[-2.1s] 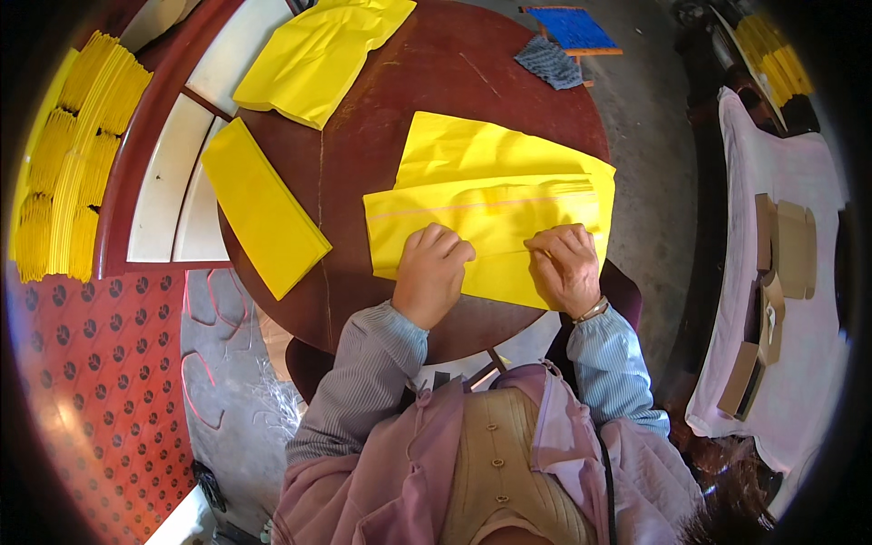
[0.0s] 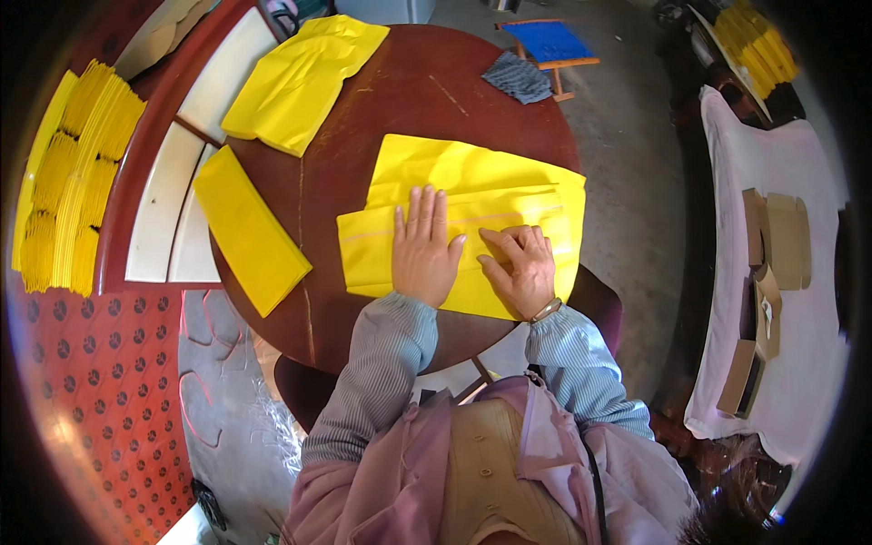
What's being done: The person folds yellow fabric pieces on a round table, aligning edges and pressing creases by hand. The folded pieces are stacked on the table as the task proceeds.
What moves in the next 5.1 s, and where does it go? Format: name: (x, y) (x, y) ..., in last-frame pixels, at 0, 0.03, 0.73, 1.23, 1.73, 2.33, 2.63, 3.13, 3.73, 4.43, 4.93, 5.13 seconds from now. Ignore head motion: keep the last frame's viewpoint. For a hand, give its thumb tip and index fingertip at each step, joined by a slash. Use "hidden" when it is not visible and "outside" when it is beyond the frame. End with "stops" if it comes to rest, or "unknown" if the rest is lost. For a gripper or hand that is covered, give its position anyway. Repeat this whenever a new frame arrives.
folded yellow fabric with pink stripe: (455, 243) (455, 243) (456, 241) (458, 232) (447, 227) (459, 224) (445, 249) (234, 216) (262, 221) (254, 226) (265, 223) (267, 222)
left hand: (463, 236)/(443, 192) (462, 236)/(440, 191) (458, 238)/(417, 193) (447, 248)/(380, 200) (396, 277)/(371, 265) (440, 257)/(449, 249) (388, 247)/(387, 226) (201, 192)/(205, 175) (230, 194)/(227, 192) (258, 181)/(238, 162) (253, 151)/(228, 143) (253, 147)/(227, 141)
right hand: (489, 258)/(489, 238) (497, 256)/(499, 235) (500, 224)/(517, 184) (507, 225)/(526, 183) (516, 198)/(518, 180) (533, 187)/(520, 176) (531, 251)/(517, 232) (283, 250)/(285, 242) (294, 246)/(297, 239) (286, 277)/(265, 242) (296, 317)/(268, 280) (290, 318)/(266, 279)

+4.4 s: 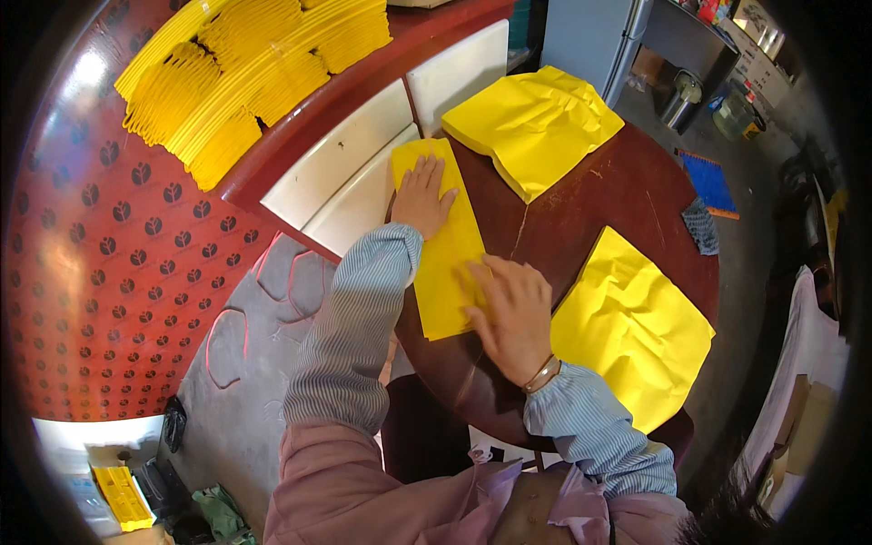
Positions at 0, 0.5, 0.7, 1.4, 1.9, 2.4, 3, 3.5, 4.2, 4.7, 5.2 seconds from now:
left hand: (452, 192)/(437, 161) (454, 159)/(427, 134) (456, 155)/(425, 131) (486, 375)/(498, 367) outside (628, 401)/(641, 377) (603, 332)/(613, 314) (623, 387)/(632, 385) (624, 393)/(637, 394) (612, 386)/(626, 387) (619, 404)/(627, 395)
right hand: (470, 311)/(472, 269) (441, 348)/(435, 299) (438, 346)/(433, 298) (695, 246)/(703, 226) (696, 243)/(707, 227) (675, 394)/(694, 377) (646, 408)/(666, 388) (698, 287)/(705, 272) (690, 333)/(695, 325) (639, 418)/(641, 411) (637, 412)/(644, 403)

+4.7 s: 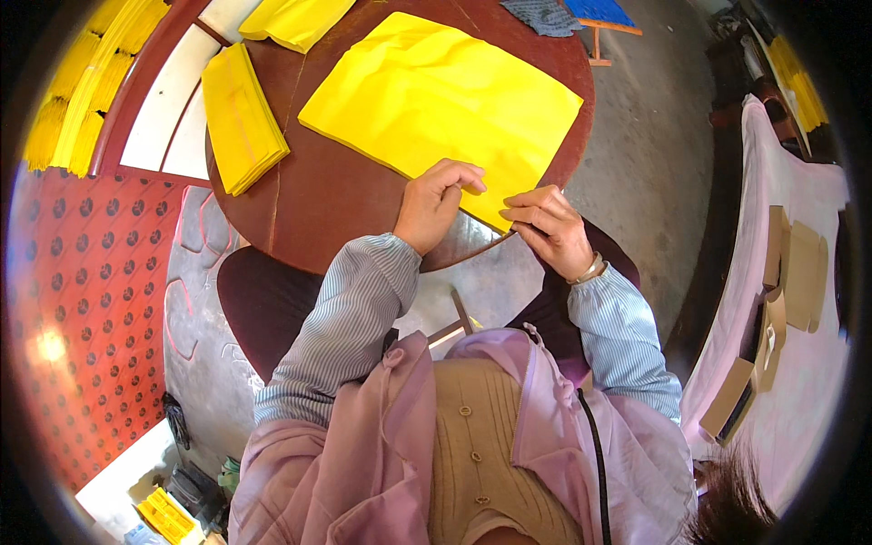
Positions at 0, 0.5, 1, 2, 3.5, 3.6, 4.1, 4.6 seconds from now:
left hand: (456, 190)/(477, 187) (478, 211)/(485, 199) (478, 198)/(477, 190) stops

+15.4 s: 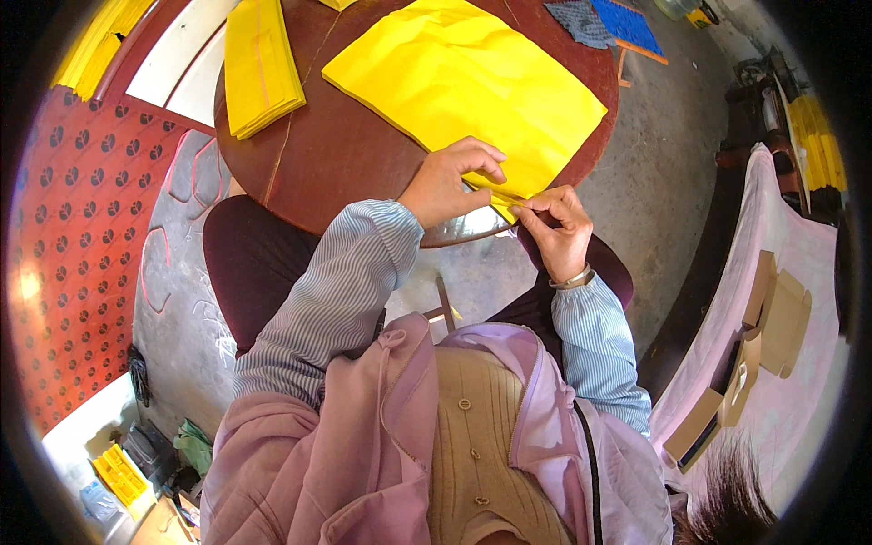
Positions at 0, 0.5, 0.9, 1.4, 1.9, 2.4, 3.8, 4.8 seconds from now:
right hand: (515, 212)/(525, 206) (522, 217)/(524, 197) (520, 216)/(524, 205) (518, 211)/(528, 207) (529, 196)/(536, 191) (518, 212)/(514, 204) stops

